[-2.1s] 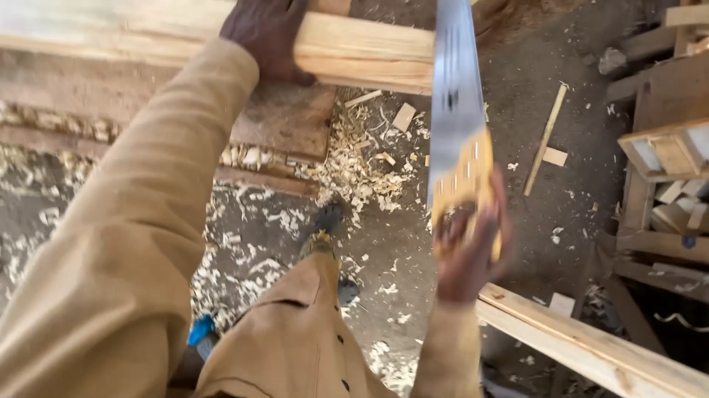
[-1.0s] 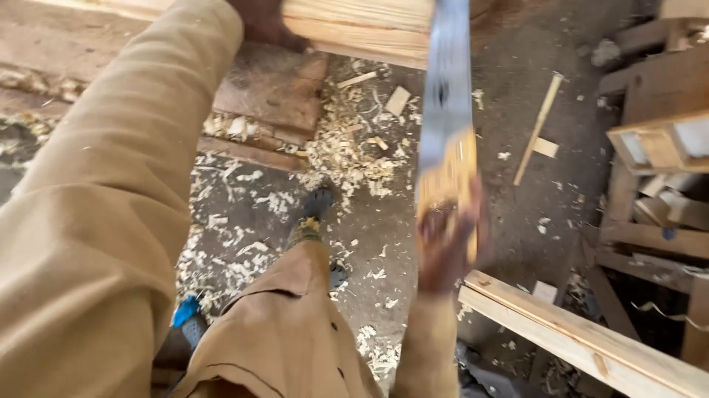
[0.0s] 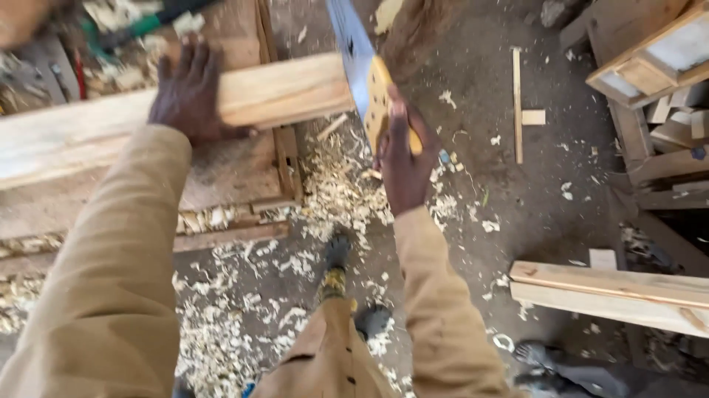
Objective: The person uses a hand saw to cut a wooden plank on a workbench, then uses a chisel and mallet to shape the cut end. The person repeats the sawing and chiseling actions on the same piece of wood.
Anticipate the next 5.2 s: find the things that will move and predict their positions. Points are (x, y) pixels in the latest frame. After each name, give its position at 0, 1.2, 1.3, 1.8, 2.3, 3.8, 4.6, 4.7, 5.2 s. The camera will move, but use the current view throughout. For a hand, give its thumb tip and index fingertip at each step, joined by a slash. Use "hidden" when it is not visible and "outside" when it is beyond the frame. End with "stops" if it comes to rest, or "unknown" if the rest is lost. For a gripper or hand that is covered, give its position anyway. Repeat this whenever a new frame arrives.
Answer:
hand saw with yellow wooden handle: (363, 72) (368, 66) (380, 161) (366, 82) (346, 80) (317, 76) (365, 193) (359, 224) (333, 135)
long pale wooden plank: (127, 127) (127, 127) (127, 127) (127, 127) (127, 127) (127, 127) (127, 127) (127, 127) (6, 153)
left hand: (248, 125)/(212, 36) (247, 124)/(214, 34) (248, 126)/(212, 34) (234, 123)/(207, 39) (236, 128)/(199, 43) (237, 149)/(202, 66) (237, 137)/(201, 50) (236, 140)/(197, 50) (227, 133)/(189, 75)
right hand: (401, 115)/(391, 91) (405, 153)/(399, 132) (418, 245)/(416, 227) (401, 183)/(399, 162) (378, 148)/(375, 123) (354, 125)/(359, 99) (393, 286)/(397, 264) (397, 323)/(393, 301) (382, 209)/(379, 181)

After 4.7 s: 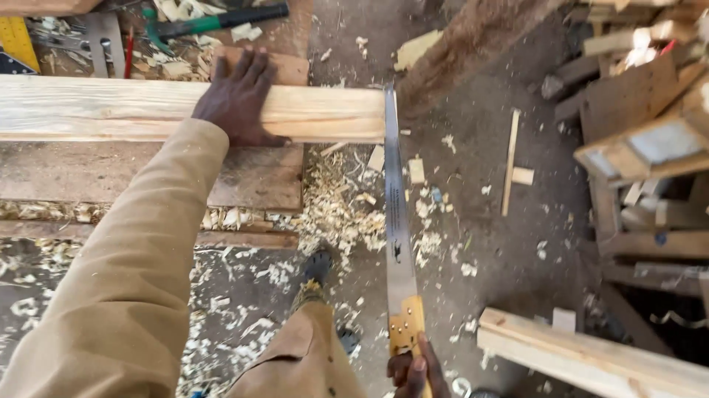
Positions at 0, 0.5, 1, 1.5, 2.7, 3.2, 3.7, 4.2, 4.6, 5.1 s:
hand saw with yellow wooden handle: (399, 249) (411, 165) (464, 184) (447, 157) (401, 116) (450, 169) (436, 187) (419, 190) (416, 183) (421, 174)
long pale wooden plank: (150, 108) (162, 111) (193, 118) (173, 125) (155, 81) (199, 80) (289, 98) (282, 88) stops
left hand: (294, 148)/(283, 62) (286, 140)/(266, 81) (309, 164)/(282, 119) (115, 79)/(54, 88) (23, 57)/outside (276, 120)/(235, 70) (380, 131)/(396, 72) (376, 129)/(393, 72) (381, 125)/(396, 66) (373, 123)/(374, 82)
right hand: (425, 350)/(421, 328) (443, 239)/(441, 213) (529, 302)/(517, 277) (437, 149)/(431, 153) (401, 89)/(408, 87) (482, 233)/(471, 210) (473, 297)/(460, 263) (454, 300)/(445, 268) (450, 292)/(441, 264) (450, 277)/(445, 252)

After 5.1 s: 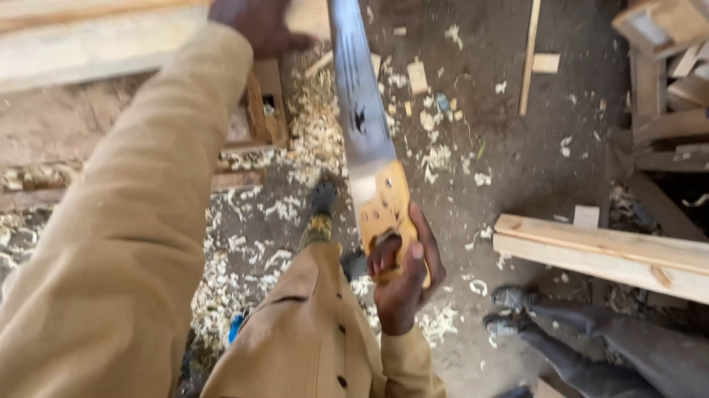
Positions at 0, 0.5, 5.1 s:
hand saw with yellow wooden handle: (366, 127) (364, 136) (326, 128)
right hand: (413, 258)/(409, 223) (411, 259)/(406, 222) (367, 221)/(370, 186)

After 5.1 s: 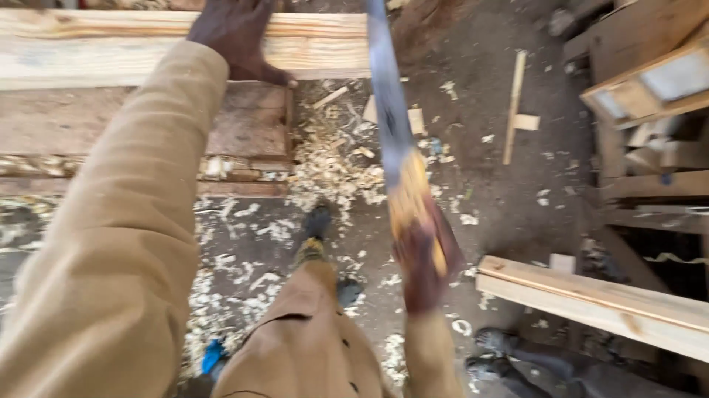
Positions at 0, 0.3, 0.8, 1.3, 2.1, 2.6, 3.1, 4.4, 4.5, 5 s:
hand saw with yellow wooden handle: (397, 138) (415, 78) (419, 137) (413, 200) (422, 52) (431, 93) (430, 175) (419, 28) outside (410, 104)
right hand: (428, 226)/(426, 197) (439, 170)/(436, 146) (444, 229)/(431, 221) (440, 310)/(436, 281) (434, 102)/(428, 81) (448, 174)/(449, 157) (454, 250)/(441, 264) (434, 73)/(431, 55) outside (451, 185)/(445, 169)

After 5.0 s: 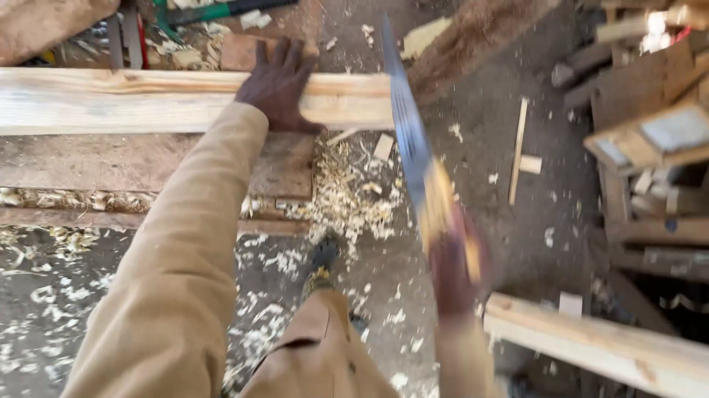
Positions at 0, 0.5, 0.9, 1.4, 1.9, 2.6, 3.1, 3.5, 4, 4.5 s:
hand saw with yellow wooden handle: (418, 160) (420, 235) (394, 132) (393, 125) (400, 154) (402, 93) (446, 118) (190, 91) (74, 62) (74, 62)
wooden club mallet: (50, 24) (50, 24) (50, 24) (50, 24) (50, 24) (50, 24) (50, 24) (50, 24) (50, 24) (58, 63)
left hand: (321, 136)/(314, 57) (323, 135)/(314, 58) (327, 130)/(323, 56) (317, 133)/(310, 53) (313, 130)/(308, 52) (312, 134)/(305, 57) (308, 133)/(301, 64) (329, 210)/(325, 169) (155, 202)/(146, 198) (180, 179)/(135, 164)
right hand: (454, 230)/(448, 215) (456, 339)/(450, 312) (435, 200)/(432, 175) (429, 188)/(425, 165) (425, 236)/(421, 212) (435, 138)/(428, 136) (450, 271)/(449, 241) (124, 205)/(87, 173) (75, 72)/outside (106, 26)/(65, 10)

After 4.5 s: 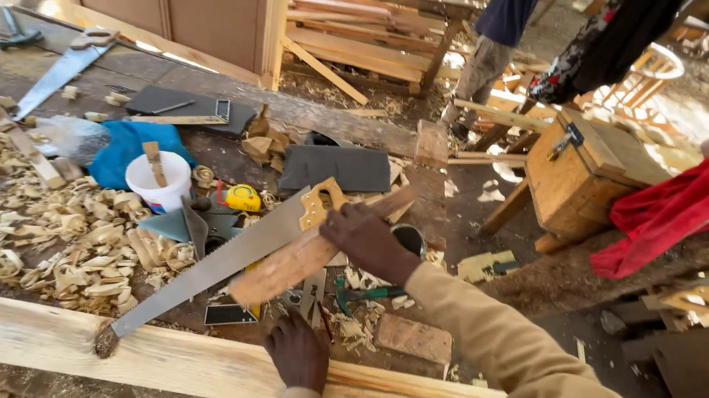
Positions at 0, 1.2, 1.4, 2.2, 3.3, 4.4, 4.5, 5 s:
wooden club mallet: (310, 252) outside outside outside outside outside outside outside
flat slotted metal chisel blade: (314, 293) (482, 311) (528, 310) (549, 348) (525, 346) (545, 360) (546, 358) (535, 366)
left hand: (314, 331)/(288, 314) (485, 291)/(481, 292) (537, 292)/(538, 290) (577, 348)/(562, 355) (548, 351)/(542, 355) (573, 362)/(560, 368) (574, 362)/(560, 368) (554, 366)/(548, 366)
right hand: (341, 237)/(328, 229) outside outside outside outside outside outside outside

